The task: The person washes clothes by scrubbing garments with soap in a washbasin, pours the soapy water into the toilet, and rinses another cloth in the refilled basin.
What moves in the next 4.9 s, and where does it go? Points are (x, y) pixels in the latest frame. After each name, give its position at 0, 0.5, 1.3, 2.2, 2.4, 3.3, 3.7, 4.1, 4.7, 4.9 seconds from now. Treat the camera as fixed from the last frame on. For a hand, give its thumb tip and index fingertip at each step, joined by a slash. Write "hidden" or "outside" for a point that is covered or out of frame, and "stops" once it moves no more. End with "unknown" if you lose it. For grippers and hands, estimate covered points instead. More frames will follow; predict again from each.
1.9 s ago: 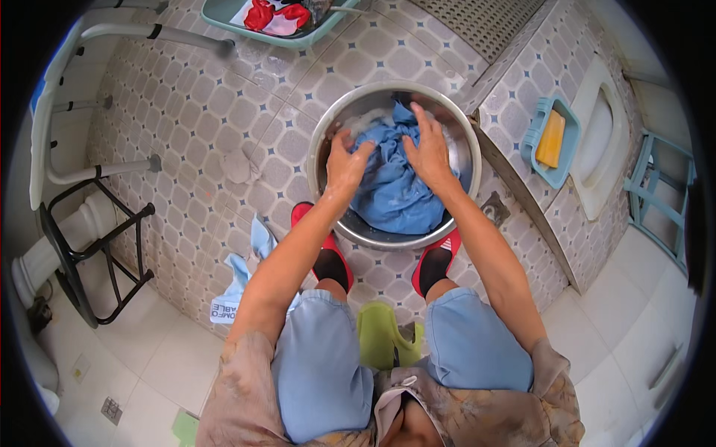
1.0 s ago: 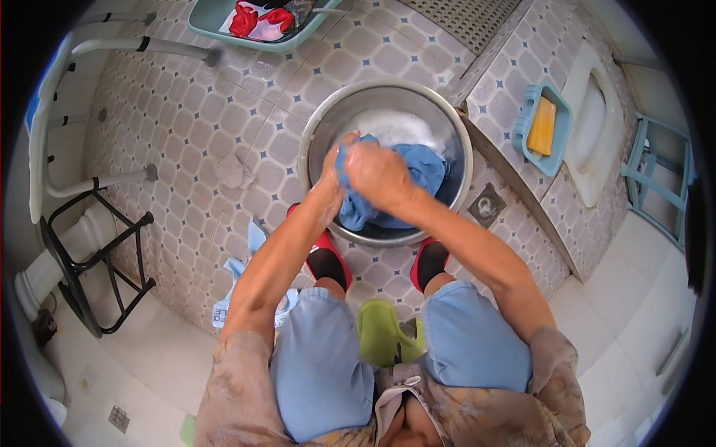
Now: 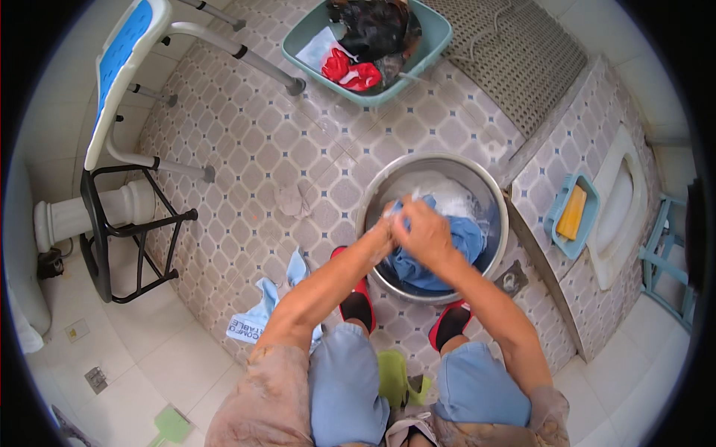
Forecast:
blue garment: (436, 244) (414, 221) (432, 223) (431, 223) (433, 237) (429, 248) (433, 246) (423, 239) (413, 210) (406, 191)
left hand: (413, 198)/(421, 199) (377, 158)/(401, 167) (397, 187)/(398, 175) (417, 221)/(444, 222) (428, 222)/(448, 232) (439, 242)/(453, 249) (460, 231)/(458, 215) (440, 217)/(428, 207) (413, 185)/(426, 186) (391, 141)/(411, 146)
right hand: (395, 224)/(403, 219) (435, 235)/(444, 185) (455, 247)/(463, 223) (483, 179)/(461, 169) (462, 178)/(427, 167) (480, 186)/(430, 161) (430, 176)/(421, 178) (426, 166)/(424, 161) (416, 203)/(402, 196) (428, 202)/(414, 198)

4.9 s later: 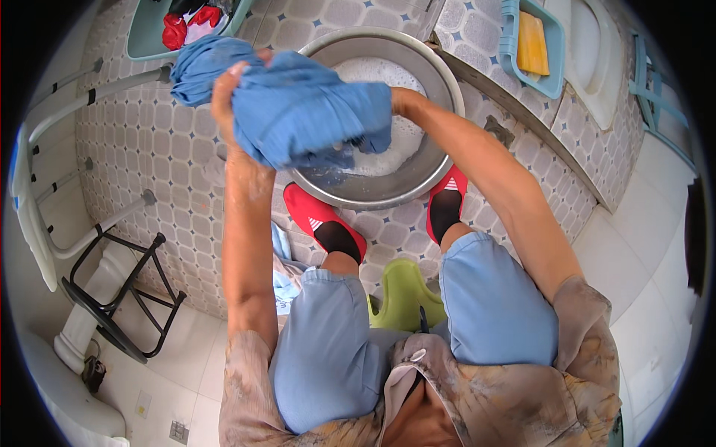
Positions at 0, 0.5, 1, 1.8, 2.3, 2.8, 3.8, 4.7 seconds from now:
blue garment: (291, 106) (283, 86) (265, 85) (367, 138) (300, 113) (288, 147) (320, 140) (315, 159)
left hand: (238, 70)/(272, 58) (206, 71)/(239, 47) (210, 81)/(244, 47) (377, 168)/(375, 121) (310, 123)/(298, 97) (325, 131)/(332, 119) (374, 134)/(369, 131) (358, 143)/(354, 139)
right hand: (349, 99)/(336, 101) (389, 73)/(346, 85) (323, 165)/(305, 162) (349, 81)/(343, 91) (337, 108)/(324, 119) (353, 127)/(374, 128) (336, 100)/(322, 78) (305, 112)/(307, 104)

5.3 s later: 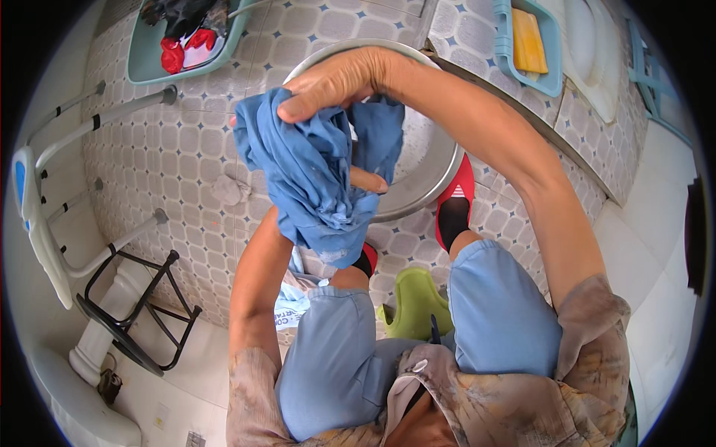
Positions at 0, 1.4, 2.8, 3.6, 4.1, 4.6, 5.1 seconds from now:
blue garment: (319, 170) (403, 161) (315, 134) (115, 78) (118, 71) (120, 65) (123, 58)
thin grey sock: (230, 190) (230, 190) (230, 190) (230, 190) (230, 190) (230, 190) (221, 201)
thin grey sock: (298, 280) (298, 280) (298, 280) (298, 280) (298, 280) (305, 274) (244, 198)
left hand: (361, 153)/(362, 151) (413, 164)/(404, 129) (354, 122)/(320, 66) (127, 81)/(136, 61) (148, 117)/(158, 108) (286, 265)/(280, 284) (226, 194)/(221, 198)
right hand: (278, 115)/(259, 131) (366, 56)/(353, 62) (304, 58)/(302, 60) (344, 92)/(338, 99) (369, 120)/(356, 98) (375, 122)/(359, 100) (370, 129)/(353, 113)

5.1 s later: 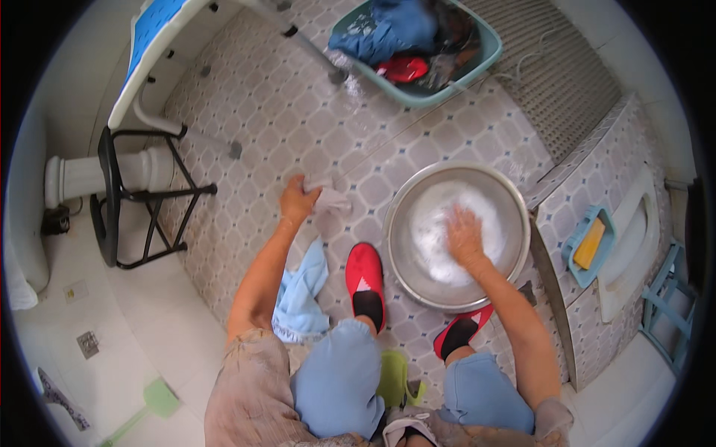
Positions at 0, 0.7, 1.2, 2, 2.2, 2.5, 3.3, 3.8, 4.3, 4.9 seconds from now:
thin grey sock: (319, 188) (468, 208) (461, 210) (462, 231) (463, 237) (457, 216) (459, 252) (468, 212) (475, 220) (464, 235)
thin grey sock: (332, 201) (474, 223) (461, 215) (457, 238) (456, 244) (452, 219) (451, 255) (458, 208) stops
left hand: (322, 185)/(315, 184) (458, 215)/(449, 189) (453, 214)/(445, 208) (458, 210)/(465, 219) (456, 210)/(463, 219) (439, 206)/(437, 202) (464, 223)/(468, 235) (438, 217)/(437, 212) (471, 223)/(464, 218) (453, 228)/(450, 226)
right hand: (457, 234)/(456, 214) (482, 218)/(485, 202) (475, 227)/(482, 206) (447, 221)/(449, 228) (473, 206)/(474, 219) (476, 221)/(479, 211) (457, 214)/(458, 222) (494, 215)/(489, 208) (481, 234)/(479, 214) (468, 237)/(473, 229)

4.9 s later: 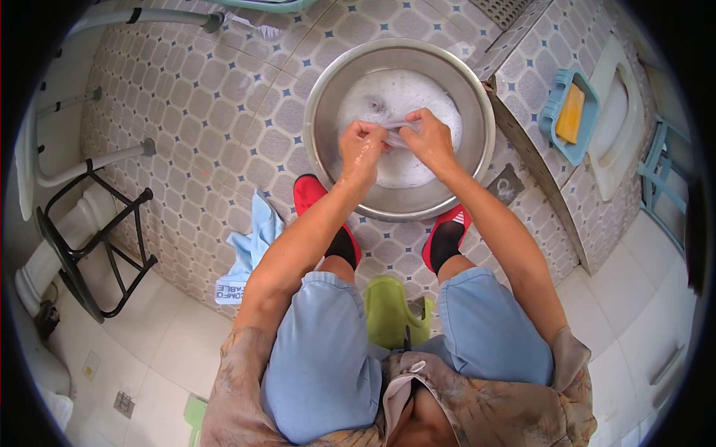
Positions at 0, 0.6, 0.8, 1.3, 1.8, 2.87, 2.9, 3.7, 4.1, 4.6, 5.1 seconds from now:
thin grey sock: (395, 133) (396, 130) (395, 133) (405, 130) (405, 118) (398, 122) (399, 122) (403, 118) (414, 111) (405, 116) (394, 115)
left hand: (383, 129)/(378, 128) (385, 123)/(386, 113) (387, 126)/(389, 116) (398, 131)/(395, 133) (396, 123)/(398, 126) (376, 110)/(400, 108) (371, 104)/(397, 104) (366, 105)/(381, 108) (384, 112)/(386, 108) (393, 129)/(390, 117) (351, 108)/(355, 110)
right hand: (405, 133)/(409, 121) (411, 123)/(405, 114) (406, 130)/(402, 121) (420, 121)/(422, 100) (413, 124)/(413, 99) (419, 137)/(397, 84) (420, 136)/(401, 82) (418, 127)/(414, 80) (420, 131)/(424, 70) (407, 137)/(409, 76) (413, 123)/(406, 89)

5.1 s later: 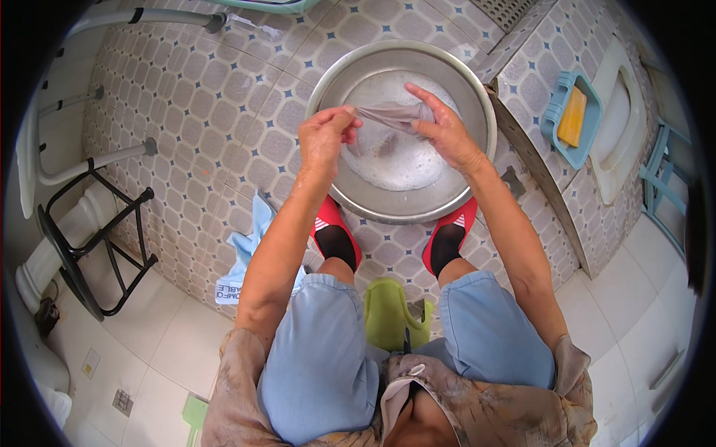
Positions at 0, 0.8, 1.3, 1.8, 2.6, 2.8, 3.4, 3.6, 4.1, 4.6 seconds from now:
thin grey sock: (397, 116) (417, 122) (418, 120) stops
thin grey sock: (387, 145) (387, 145) (387, 145) (387, 145) (357, 150) (388, 147) (373, 130) (368, 128) (384, 127) (386, 132)
left hand: (353, 108)/(357, 111) (328, 91)/(347, 84) (370, 105)/(395, 106) (379, 126)/(390, 122) (357, 161)/(357, 134) (367, 155)/(363, 155) (368, 117)/(366, 117) (365, 126)/(364, 118) (377, 131)/(374, 113) (381, 139)/(381, 120)
right hand: (416, 124)/(409, 90) (434, 139)/(431, 117) (407, 112)/(406, 101) (580, 124)/(578, 121) (612, 140)/(611, 142) (628, 143)/(636, 142) (396, 124)/(386, 117) (403, 119)/(387, 108) (392, 139)/(391, 115) (399, 133)/(392, 124)

